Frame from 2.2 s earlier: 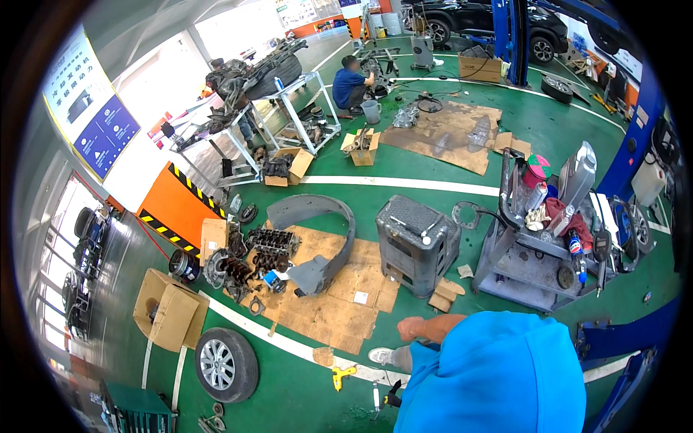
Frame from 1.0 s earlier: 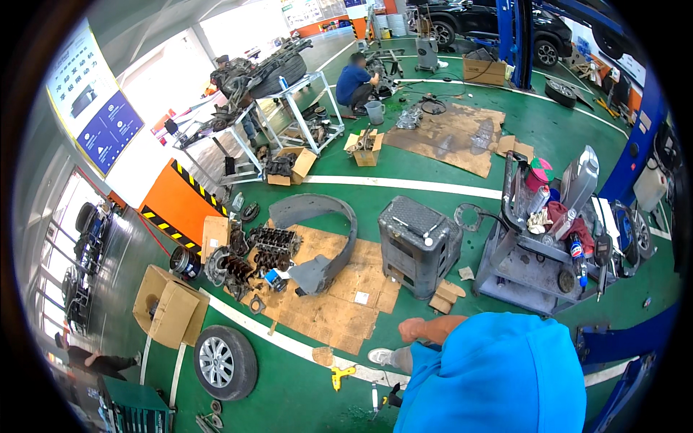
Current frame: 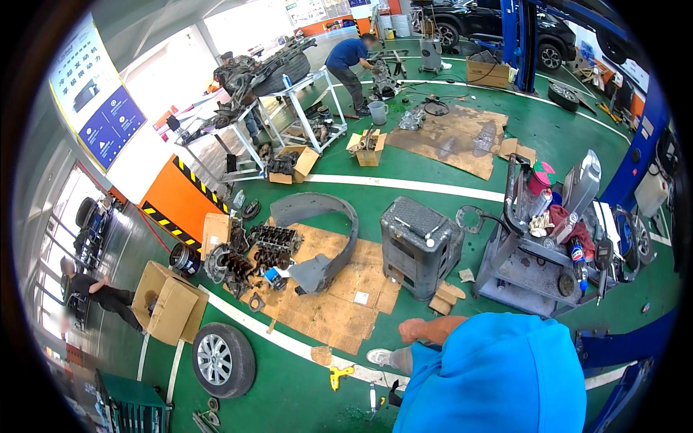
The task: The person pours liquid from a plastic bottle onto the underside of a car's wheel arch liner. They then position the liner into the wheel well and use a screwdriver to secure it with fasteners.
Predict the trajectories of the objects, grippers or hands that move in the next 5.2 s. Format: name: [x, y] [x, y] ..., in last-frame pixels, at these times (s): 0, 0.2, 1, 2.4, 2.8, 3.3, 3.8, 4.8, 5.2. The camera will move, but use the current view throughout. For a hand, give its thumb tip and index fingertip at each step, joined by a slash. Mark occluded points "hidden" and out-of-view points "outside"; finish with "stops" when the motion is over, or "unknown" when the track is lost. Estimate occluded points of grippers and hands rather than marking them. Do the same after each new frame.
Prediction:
right hand: [409, 338]/[406, 338] [409, 336]/[406, 336] [406, 338]/[405, 338] [406, 339]/[404, 338] [407, 339]/[405, 339] [408, 339]/[406, 338] [406, 339]/[404, 338] [406, 331]/[409, 331] [386, 329]/[389, 328]

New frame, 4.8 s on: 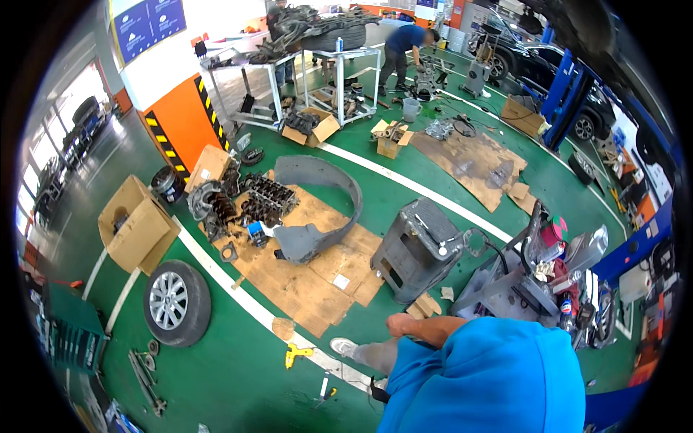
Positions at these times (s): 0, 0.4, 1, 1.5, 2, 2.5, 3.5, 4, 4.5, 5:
left hand: outside outside [216, 429]/outside outside outside stops
right hand: [394, 331]/[395, 331] [374, 323]/[376, 323] [368, 323]/[372, 324] [340, 327]/[343, 328] [323, 347]/[323, 345] [321, 360]/[322, 353] [343, 356]/[340, 352] [325, 365]/[323, 362] [319, 356]/[317, 353] [320, 361]/[320, 356]

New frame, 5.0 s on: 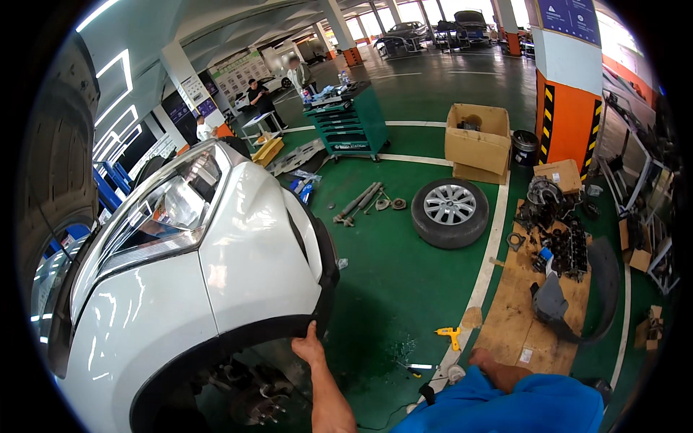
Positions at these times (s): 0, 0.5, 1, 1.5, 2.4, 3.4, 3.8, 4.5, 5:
right hand: [469, 361]/[471, 359] [475, 364]/[477, 362] [477, 366]/[479, 363] [476, 367]/[479, 363] [475, 369]/[479, 365] [474, 370]/[478, 366] [475, 370]/[477, 367] [469, 359]/[471, 357] [360, 324]/[359, 318]

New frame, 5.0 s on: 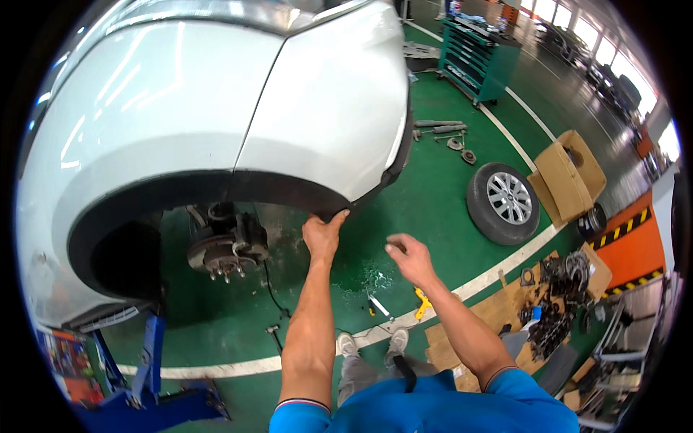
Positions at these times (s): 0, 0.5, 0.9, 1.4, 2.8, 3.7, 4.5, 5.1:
left hand: [347, 212]/[327, 223] [348, 211]/[334, 205] [344, 216]/[329, 198] [340, 221]/[329, 201] [346, 229]/[330, 202] [342, 237]/[338, 221] [370, 318]/[368, 310] [356, 336]/[359, 334]
right hand: [391, 248]/[392, 240] [349, 211]/[355, 208] [354, 207]/[358, 209] [362, 207]/[366, 209] [358, 219]/[365, 202] [362, 218]/[370, 205] [355, 221]/[361, 215] [354, 223]/[357, 220]

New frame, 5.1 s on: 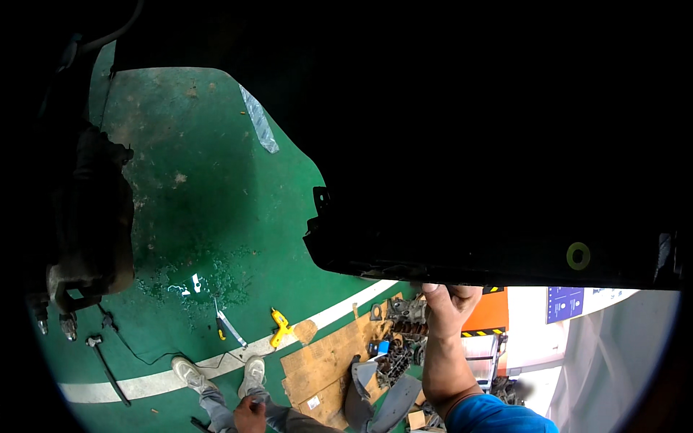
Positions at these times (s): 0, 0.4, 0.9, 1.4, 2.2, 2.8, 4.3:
left hand: [262, 404]/[260, 398] [259, 406]/[254, 402] [253, 414]/[247, 408] [239, 424]/[235, 421] [238, 425]/[233, 421] [258, 388]/[251, 379] [406, 300]/[389, 264]
right hand: [420, 282]/[426, 277] [423, 282]/[425, 276] [426, 285]/[428, 285] [403, 335]/[400, 311] [411, 310]/[417, 282] [446, 291]/[447, 277] [438, 278]/[447, 265]

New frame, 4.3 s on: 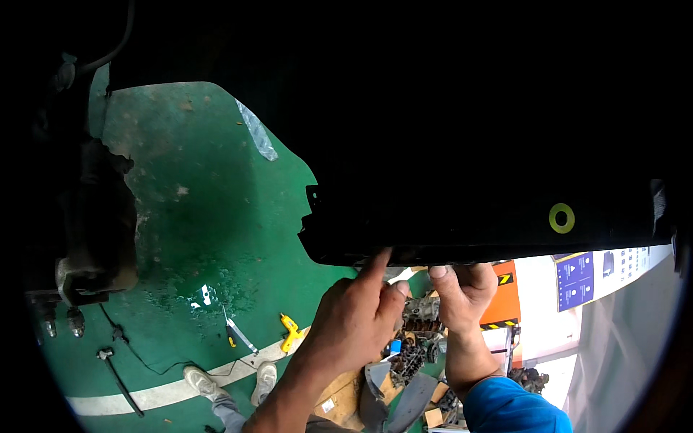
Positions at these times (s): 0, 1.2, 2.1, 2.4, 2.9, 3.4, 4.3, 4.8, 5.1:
left hand: [401, 288]/[383, 254] [394, 259]/[390, 267] [295, 307]/[295, 301] [359, 285]/[344, 262] [364, 273]/[366, 255] [360, 280]/[356, 263] [378, 277]/[365, 269] [368, 283]/[362, 268] [358, 276]/[356, 268]
right hand: [432, 264]/[440, 251] [426, 264]/[434, 254] [427, 265]/[435, 254] [427, 266]/[436, 252] [428, 268]/[436, 250] [429, 268]/[435, 255] [425, 284]/[436, 265] [427, 282]/[439, 262] [426, 287]/[442, 263]

